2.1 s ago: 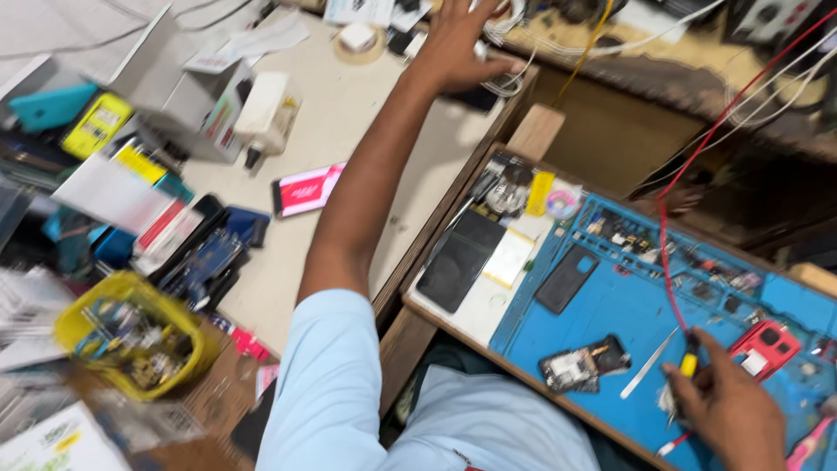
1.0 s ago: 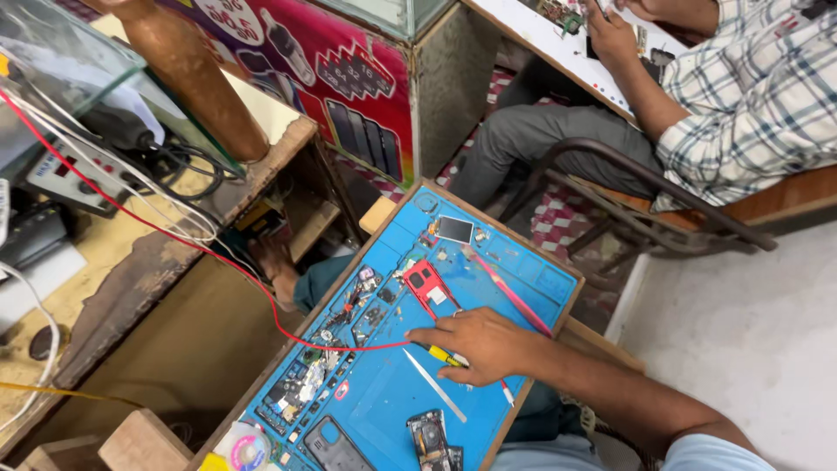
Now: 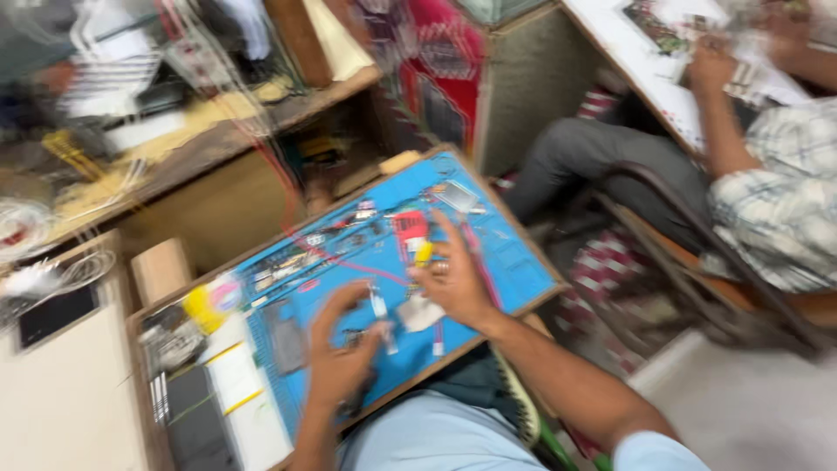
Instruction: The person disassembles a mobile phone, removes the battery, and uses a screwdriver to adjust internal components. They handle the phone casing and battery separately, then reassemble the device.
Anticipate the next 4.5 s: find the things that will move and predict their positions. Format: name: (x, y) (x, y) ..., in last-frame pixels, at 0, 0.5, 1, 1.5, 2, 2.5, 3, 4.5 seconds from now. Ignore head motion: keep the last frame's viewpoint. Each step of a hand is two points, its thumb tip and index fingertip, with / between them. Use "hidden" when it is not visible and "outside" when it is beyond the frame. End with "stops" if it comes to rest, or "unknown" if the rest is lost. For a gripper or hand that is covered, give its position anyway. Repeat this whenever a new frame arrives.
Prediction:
yellow and black screwdriver: (424, 254) (430, 266) (423, 267) (416, 276) (415, 289) (413, 300) stops
left hand: (388, 324)/(368, 281) (409, 336)/(404, 324) (401, 333)/(400, 323) (393, 337)/(397, 325) (407, 355)/(410, 346) (412, 370)/(412, 356) (408, 353)/(404, 334) (398, 345)/(393, 328)
right hand: (415, 274)/(440, 213) (419, 282)/(442, 221) (414, 289)/(429, 227) (408, 299)/(421, 240) (413, 319)/(410, 250) (415, 333)/(403, 258) (410, 338)/(398, 267) (409, 332)/(419, 265)

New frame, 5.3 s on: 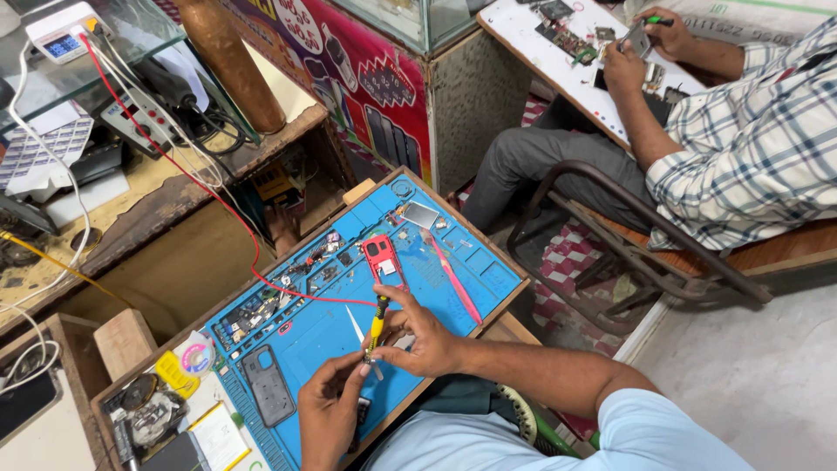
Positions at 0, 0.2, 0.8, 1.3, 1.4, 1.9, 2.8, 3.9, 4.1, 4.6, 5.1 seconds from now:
yellow and black screwdriver: (377, 327) (379, 322) (381, 313) (384, 309) (384, 308) (379, 314) (372, 316) (393, 301) (387, 294) (383, 309) (387, 305)
left hand: (365, 366)/(365, 352) (367, 363)/(361, 351) (376, 356)/(364, 346) (370, 351)/(366, 346) (370, 351)/(366, 345) (368, 363)/(371, 350) (371, 367)/(365, 355) (380, 347)/(377, 336) (375, 345)/(377, 334) (373, 353)/(367, 336) (369, 349)/(367, 339)
right hand: (377, 354)/(377, 284) (379, 352)/(380, 283) (380, 342)/(392, 273) (381, 338)/(396, 272) (380, 339)/(394, 273) (378, 346)/(391, 279) (368, 350)/(382, 279) (381, 331)/(408, 262) (384, 332)/(405, 264) (377, 331)/(392, 272) (380, 332)/(393, 274)

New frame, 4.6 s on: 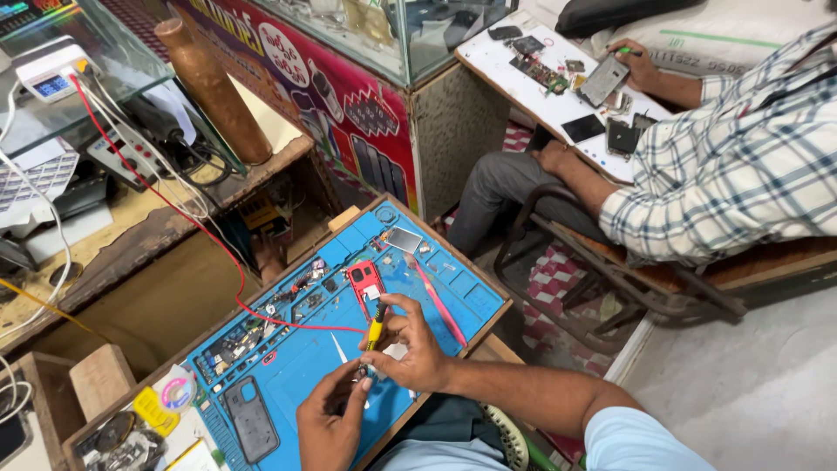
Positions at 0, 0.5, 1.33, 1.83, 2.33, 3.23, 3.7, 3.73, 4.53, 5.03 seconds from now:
yellow and black screwdriver: (374, 332) (378, 328) (375, 346) (374, 344) (349, 336) (388, 307) stops
left hand: (365, 377)/(359, 360) (361, 374)/(358, 364) (362, 382)/(360, 380) (364, 377)/(357, 371) (317, 423)/(295, 395) outside outside outside outside outside
right hand: (368, 355)/(383, 295) (371, 356)/(384, 298) (370, 365)/(380, 316) (372, 364)/(381, 317) (340, 354)/(348, 310) (382, 313)/(380, 309) (383, 314)/(381, 306) (382, 314)/(380, 306) (374, 315)/(373, 305) (372, 317)/(374, 306)

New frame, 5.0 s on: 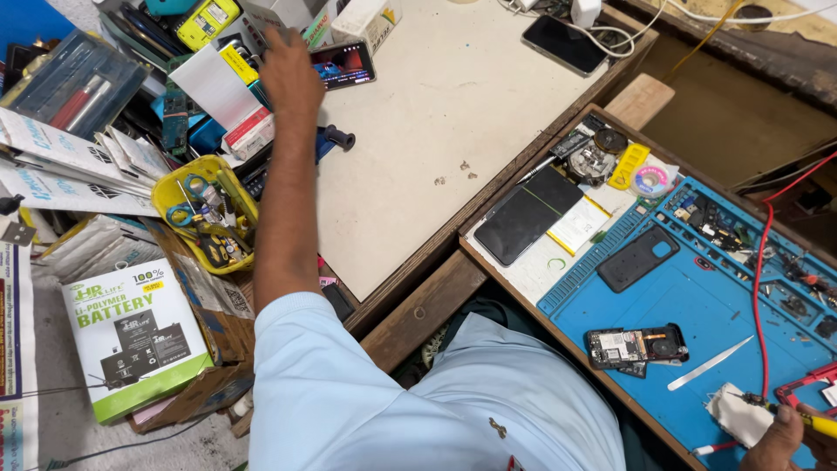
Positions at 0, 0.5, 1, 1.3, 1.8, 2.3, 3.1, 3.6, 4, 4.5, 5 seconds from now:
yellow and black screwdriver: (819, 424) (825, 422) (817, 425) (816, 411) outside outside outside outside (825, 387) (836, 370) (836, 370)
smartphone with lit screen: (333, 67) (343, 62) (348, 60) (346, 82) stops
opened black keypad phone: (634, 345) (634, 345) (634, 345) (634, 345) (634, 345) (657, 350) (694, 358) (686, 352) (639, 330) (624, 312) (664, 345)
red phone casing frame: (813, 392) (813, 392) (813, 392) (813, 392) (813, 392) (813, 392) (813, 392) (813, 392) (813, 392) (813, 392) outside
small white cloth: (741, 415) (741, 415) (741, 415) (741, 415) (741, 415) (741, 415) (793, 444) outside outside outside outside
left hand: (304, 72)/(290, 29) (336, 38)/(342, 30) (345, 30)/(344, 27) (351, 31)/(348, 16) (686, 255)/(734, 255) outside (674, 382)/(689, 343) (668, 374)/(684, 339) (650, 318)/(652, 315) (635, 294)/(641, 296) (678, 333)/(674, 327)
right hand: (789, 398)/(805, 399) (795, 399)/(809, 397) (793, 383)/(811, 379) (773, 386)/outside (783, 410)/outside outside (785, 454)/(829, 454) outside (778, 431)/(796, 416) outside outside

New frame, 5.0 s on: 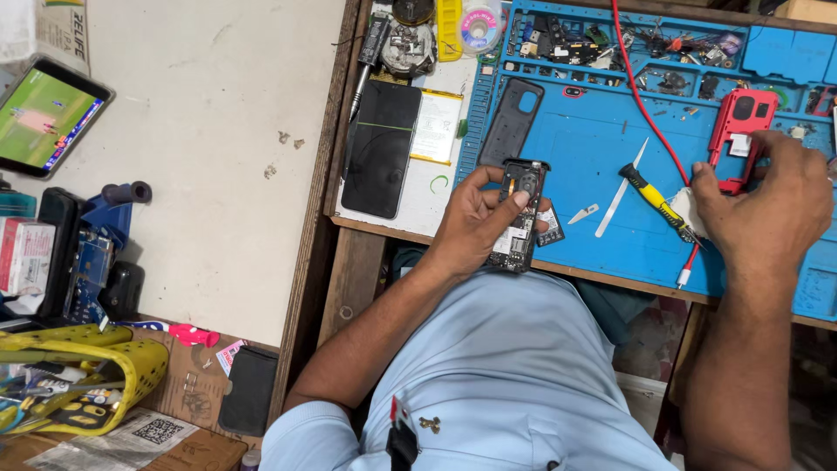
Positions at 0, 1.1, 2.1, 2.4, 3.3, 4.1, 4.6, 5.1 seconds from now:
opened black keypad phone: (517, 216) (556, 219) (562, 224) (564, 226) (565, 225) (559, 218) stops
red phone casing frame: (739, 140) (727, 124) (727, 124) (727, 124) (727, 124) (727, 124) hidden hidden
left hand: (523, 194)/(521, 184) (558, 210)/(555, 181) (562, 215)/(564, 174) (566, 218)/(566, 175) (566, 219)/(565, 175) (559, 220)/(557, 168) (550, 228)/(548, 178) (551, 231)/(548, 180)
right hand: (710, 187)/(756, 160) (567, 213)/(578, 185) (586, 215)/(587, 196) (591, 220)/(584, 195) (585, 221)/(587, 195) (583, 211)/(590, 198) (587, 203)/(593, 192) (588, 204)/(588, 185)

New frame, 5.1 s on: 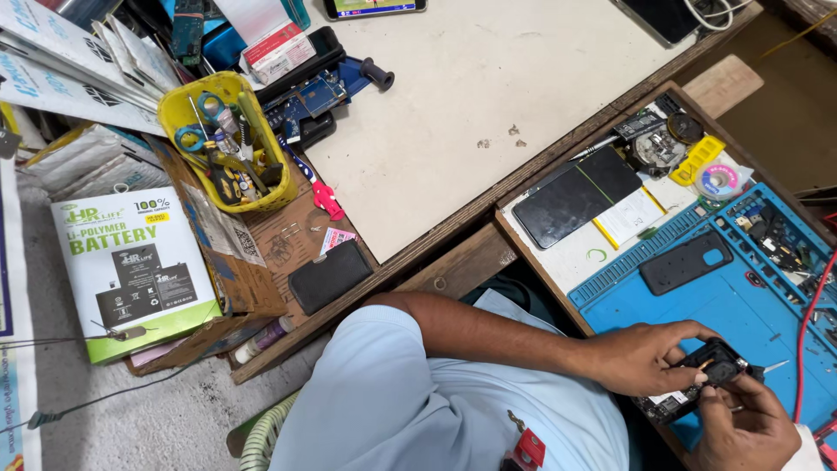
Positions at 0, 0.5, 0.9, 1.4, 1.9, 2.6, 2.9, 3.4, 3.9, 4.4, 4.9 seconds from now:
right hand: (709, 390)/(721, 376) (712, 387)/(723, 380) (708, 379)/(718, 378) stops

